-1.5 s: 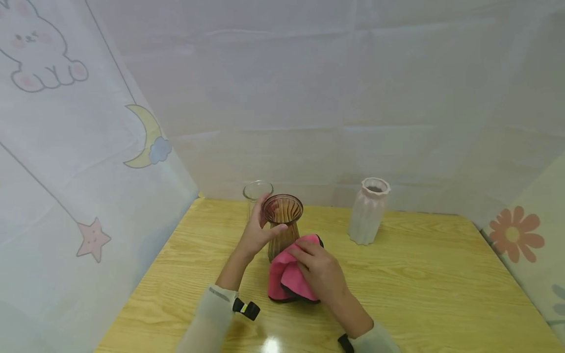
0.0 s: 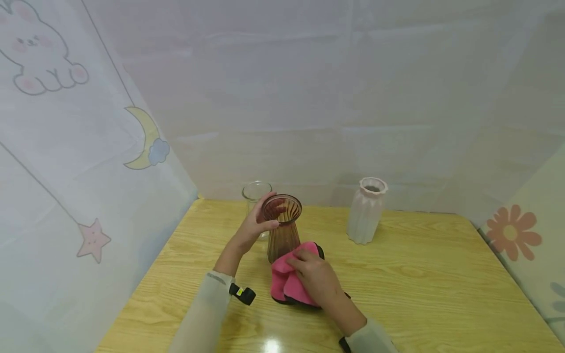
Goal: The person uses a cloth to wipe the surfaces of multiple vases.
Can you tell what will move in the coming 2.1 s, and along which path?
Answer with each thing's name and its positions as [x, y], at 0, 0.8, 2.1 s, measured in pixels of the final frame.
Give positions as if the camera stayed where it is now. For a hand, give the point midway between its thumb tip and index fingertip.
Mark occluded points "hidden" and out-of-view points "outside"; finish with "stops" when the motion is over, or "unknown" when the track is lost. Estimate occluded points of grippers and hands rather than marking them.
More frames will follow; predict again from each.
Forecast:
pink cleaning cloth: [294, 275] [290, 251] [292, 273]
right hand: [295, 264] [294, 239] [293, 263]

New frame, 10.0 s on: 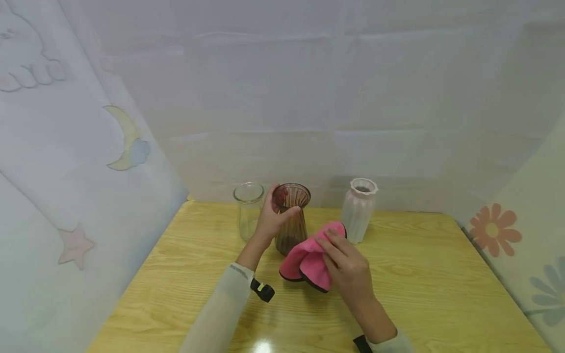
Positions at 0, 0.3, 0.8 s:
pink cleaning cloth: hidden [323, 256] [344, 255]

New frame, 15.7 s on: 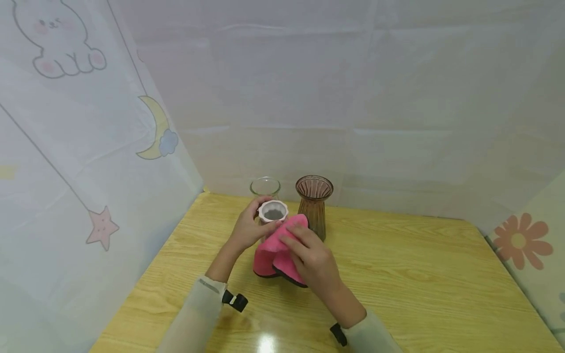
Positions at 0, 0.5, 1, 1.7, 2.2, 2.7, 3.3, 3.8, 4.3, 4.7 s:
pink cleaning cloth: [281, 251] [279, 249] [280, 255] [279, 265] [284, 259] [280, 249] [280, 254] [279, 263] [282, 265] [282, 250]
right hand: [289, 242] [289, 240] [289, 249] [289, 260] [294, 248] [290, 237] [290, 247] [289, 258] [293, 256] [294, 240]

